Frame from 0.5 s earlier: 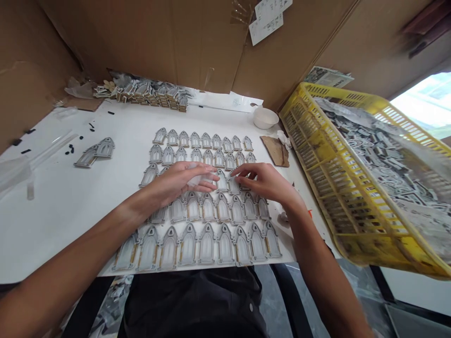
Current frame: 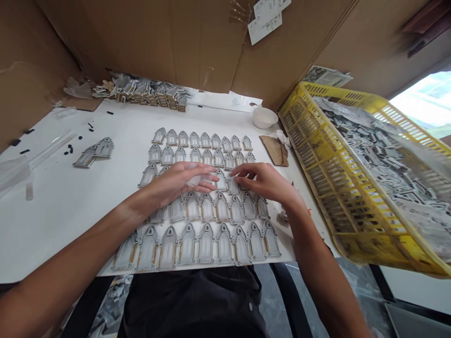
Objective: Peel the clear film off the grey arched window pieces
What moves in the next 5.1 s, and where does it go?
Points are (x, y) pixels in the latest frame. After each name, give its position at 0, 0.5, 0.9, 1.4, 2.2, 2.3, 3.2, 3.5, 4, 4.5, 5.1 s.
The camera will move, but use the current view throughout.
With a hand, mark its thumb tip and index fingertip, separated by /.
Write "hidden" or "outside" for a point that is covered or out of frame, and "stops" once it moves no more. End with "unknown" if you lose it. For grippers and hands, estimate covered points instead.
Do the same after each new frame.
translucent arched film piece: hidden hidden hidden (220, 182) (242, 179) (242, 180) stops
left hand: (214, 167)/(216, 172) (215, 167)/(217, 172) (218, 181)/(220, 175) (224, 187)/(223, 177) (216, 174)/(217, 171) (216, 174)/(217, 171) (217, 173)/(217, 172) (217, 174)/(217, 172) (215, 174)/(217, 172) (220, 181)/(221, 174) (220, 180)/(221, 175)
right hand: (238, 179)/(230, 178) (237, 177)/(228, 175) (230, 174)/(226, 170) (221, 178)/(221, 180) (247, 171)/(236, 170) (247, 171)/(236, 170) (249, 175)/(241, 176) (250, 177)/(241, 177) (249, 176)/(240, 172) (242, 175)/(238, 174) (229, 170)/(223, 167)

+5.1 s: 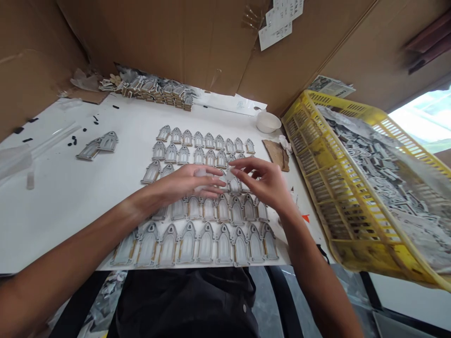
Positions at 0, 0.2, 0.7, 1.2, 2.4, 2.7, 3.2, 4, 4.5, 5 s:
stack of translucent film pieces: (202, 179) (203, 178) (201, 173) (200, 173) (198, 170) (193, 169) stops
translucent arched film piece: (230, 176) (255, 182) stops
translucent arched film piece: hidden hidden hidden hidden (220, 170) (245, 153) (252, 163) stops
left hand: (223, 180)/(224, 176) (218, 180)/(222, 173) (221, 177)/(220, 172) (220, 176)/(220, 172) (224, 178)/(217, 172) (220, 171)/(211, 166) (215, 163)/(212, 167) stops
right hand: (232, 171)/(226, 167) (257, 173)/(253, 174) (262, 179)/(257, 179) (261, 180)/(256, 179) (218, 169)/(215, 162) (249, 151)/(247, 146) (262, 158)/(255, 158) (261, 162)/(253, 161) stops

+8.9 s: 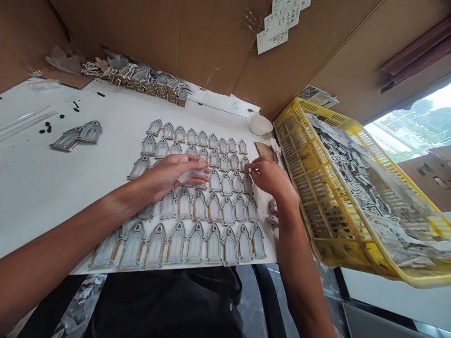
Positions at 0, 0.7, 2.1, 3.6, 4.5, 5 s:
stack of translucent film pieces: (186, 171) (187, 171) (193, 172) (196, 172) stops
left hand: (208, 163)/(205, 166) (208, 164)/(206, 167) (210, 170)/(209, 169) stops
right hand: (254, 169)/(243, 167) (250, 169)/(246, 162) (237, 162)/(230, 160) (211, 180)/(209, 157) (210, 181)/(208, 164) (209, 181)/(210, 164)

